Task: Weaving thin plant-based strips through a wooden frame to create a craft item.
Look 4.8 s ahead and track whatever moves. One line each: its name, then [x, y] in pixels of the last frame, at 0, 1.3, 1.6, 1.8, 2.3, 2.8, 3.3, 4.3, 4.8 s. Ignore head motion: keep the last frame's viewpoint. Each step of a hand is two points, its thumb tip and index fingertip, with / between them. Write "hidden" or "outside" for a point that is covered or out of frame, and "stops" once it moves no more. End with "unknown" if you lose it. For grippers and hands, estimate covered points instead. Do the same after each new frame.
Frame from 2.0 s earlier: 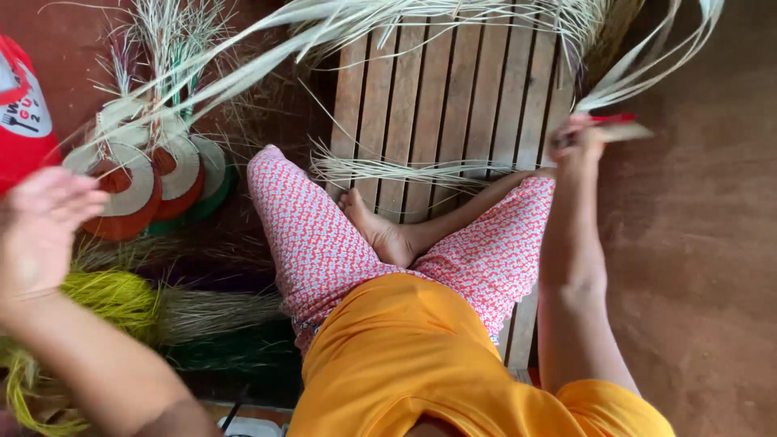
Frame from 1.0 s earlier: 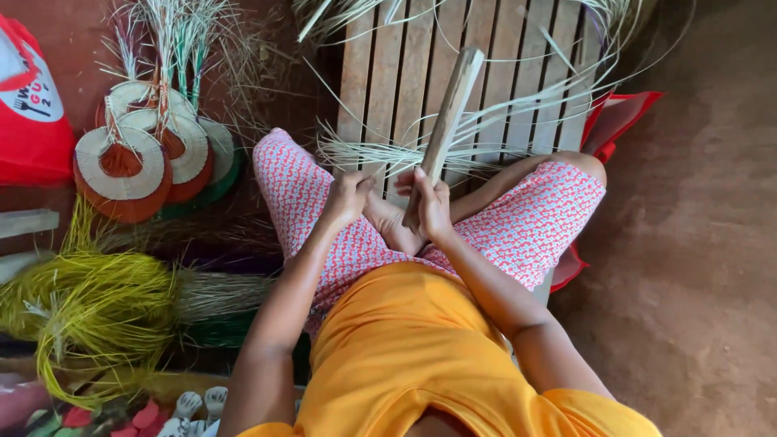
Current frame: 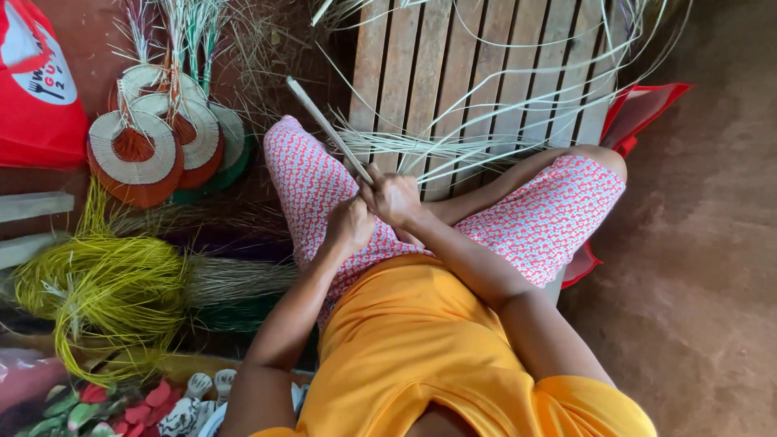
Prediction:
flat wooden stick: [334, 134] [511, 60] [451, 74] [324, 98] [333, 86] [441, 26] outside [586, 27] [560, 57]
bunch of long pale strips: [498, 109] [262, 213] [261, 183] [253, 86] [315, 96] [371, 178] [381, 187] [205, 227] [121, 246]
left hand: [366, 209]/[366, 212] outside/[1, 370] unknown
right hand: [360, 184]/[373, 182] [485, 107]/[491, 118] [435, 126]/[444, 135] [353, 162]/[366, 165] [350, 149]/[365, 151] [432, 78]/[440, 87] [587, 43]/[588, 54] [760, 102]/[763, 108] [510, 121]/[510, 115]

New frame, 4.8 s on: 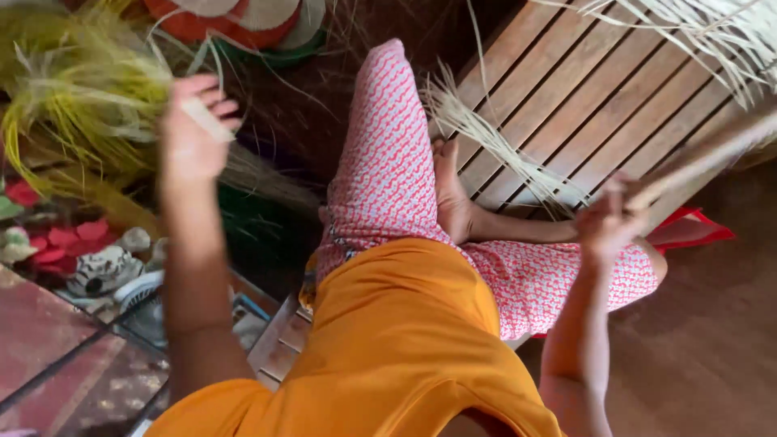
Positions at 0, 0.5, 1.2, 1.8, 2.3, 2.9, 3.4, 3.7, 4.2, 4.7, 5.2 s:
flat wooden stick: [698, 160] [533, 111] [736, 209] [689, 332] [723, 262] [551, 146] outside outside [765, 268] [724, 230] [612, 183]
bunch of long pale strips: [182, 85] [410, 119] [474, 132] [480, 150] [510, 130] [487, 153] [512, 107] [519, 110] [490, 119] [513, 154] hidden
small sheaf of thin pale strips: [504, 152] [504, 152] [504, 152] [504, 152] [504, 152] [504, 152] [504, 152] [504, 152] [504, 152] [504, 152] [498, 171]
left hand: [197, 86]/[212, 80] [470, 159]/[476, 159] [392, 68]/[388, 59] [343, 5]/[345, 7] [378, 34]/[379, 36] [446, 90]/[447, 90] unknown
right hand: [612, 186]/[618, 181] [483, 171]/[477, 187] [646, 240]/[642, 242] [679, 313]/[680, 310] [642, 246]/[647, 246] [550, 209]/[560, 196] outside outside [688, 283]/[697, 281] [671, 259]/[672, 256] [573, 194]/[553, 191]

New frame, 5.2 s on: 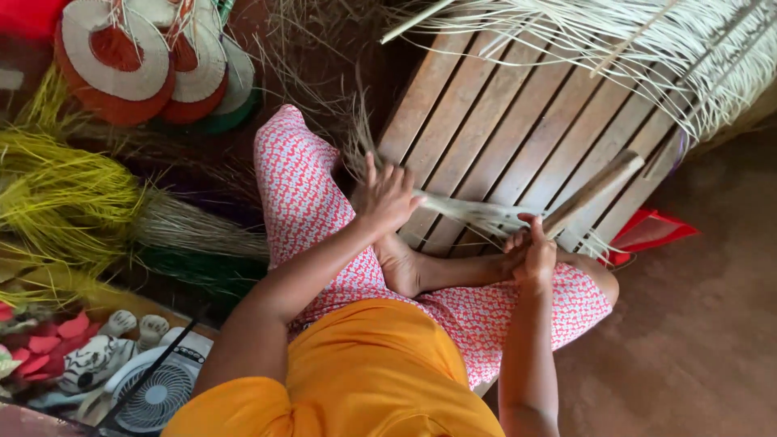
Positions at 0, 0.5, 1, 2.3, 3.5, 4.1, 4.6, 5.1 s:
flat wooden stick: [583, 200] [543, 186] [536, 184] [474, 179] [478, 220] [479, 204] [447, 187] [383, 217]
small sheaf of thin pale strips: [461, 211] [434, 203] [464, 198] stops
bunch of long pale strips: hidden hidden hidden [425, 96] [410, 119] [436, 82] [411, 72] [469, 120]
left hand: [425, 195]/[409, 171] [372, 136]/[369, 134] [368, 58]/[371, 25] [439, 47]/[438, 56] [423, 208]/[429, 213] [442, 215]/[435, 226] [424, 210]/[420, 210] [399, 195]/[396, 187]
right hand: [545, 216]/[525, 214] [520, 185]/[503, 192] [514, 186]/[497, 197] [446, 201]/[429, 191] [416, 250]/[414, 233] [428, 236]/[420, 242] [424, 228]/[421, 230] [394, 247]/[398, 245]

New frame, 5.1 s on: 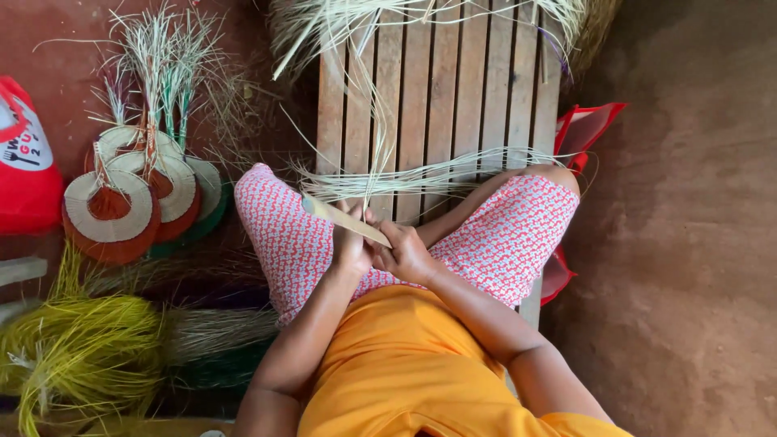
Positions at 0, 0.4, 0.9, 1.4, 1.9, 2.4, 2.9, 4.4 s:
flat wooden stick: [350, 222] [395, 177] [407, 194] [698, 135] [571, 142] [465, 147] [513, 141] [607, 189]
bunch of long pale strips: [380, 115] [321, 107] [380, 104] [497, 181] [493, 145] [463, 68] [480, 167] [616, 169]
left hand: [360, 201]/[357, 198] [388, 210]/[385, 203] [351, 213]/[349, 237] [281, 258]/[288, 260] [249, 235]/[250, 232] [398, 199]/[395, 216] [434, 243]/[424, 258] [442, 249]/[417, 261]
right hand: [371, 243]/[373, 240] [386, 224]/[379, 224] [386, 235]/[384, 243] [631, 145]/[649, 124] [672, 133]/[666, 123] [445, 196]/[453, 211] [466, 176]/[468, 173] [570, 189]/[571, 186]

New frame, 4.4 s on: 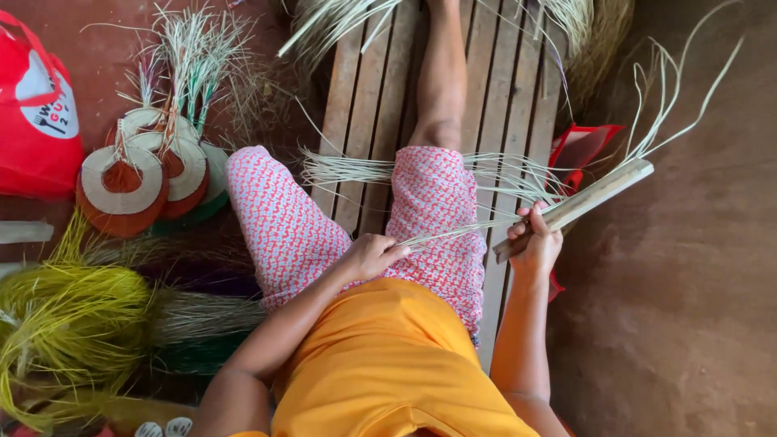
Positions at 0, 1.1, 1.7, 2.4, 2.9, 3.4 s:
flat wooden stick: [577, 209] [604, 211] [580, 202] [497, 109] [496, 110] [415, 206]
bunch of long pale strips: [583, 188] [606, 193] [567, 190] [451, 82] [444, 81] [456, 83]
left hand: [406, 251]/[381, 262] [427, 264]/[412, 265] [392, 230]/[387, 238] [363, 160]/[353, 142] [360, 153]/[349, 141] [358, 167]/[352, 177]
right hand: [541, 206]/[542, 203] [574, 206]/[571, 204] [541, 204]/[542, 196] [462, 156]/[463, 173] [462, 133]/[463, 139] [397, 217]/[397, 234]

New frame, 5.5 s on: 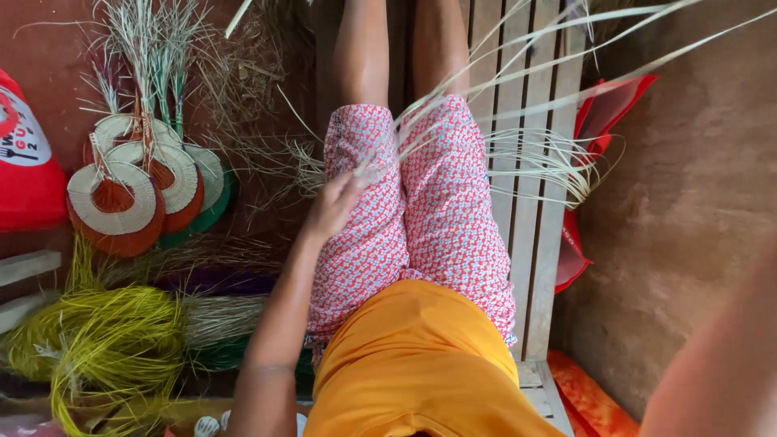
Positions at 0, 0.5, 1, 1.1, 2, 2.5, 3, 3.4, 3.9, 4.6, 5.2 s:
flat wooden stick: hidden [495, 80] [368, 123] [382, 108] [579, 74] [361, 112] [555, 69] [501, 90] [424, 77] [538, 81] [383, 106]
bunch of long pale strips: [504, 73] [455, 103] [457, 78] [459, 73] [462, 105] [452, 79] [462, 104] [442, 98] [449, 90] [425, 92] [426, 100]
left hand: [361, 180]/[369, 191] [408, 172]/[401, 188] [400, 179]/[401, 191] [403, 185]/[407, 191] [377, 214]/[371, 226] [391, 192]/[398, 201] [379, 213]/[374, 230] [375, 205]/[370, 219] [399, 208]/[392, 226] [337, 180]/[310, 133] [388, 208]/[390, 208]

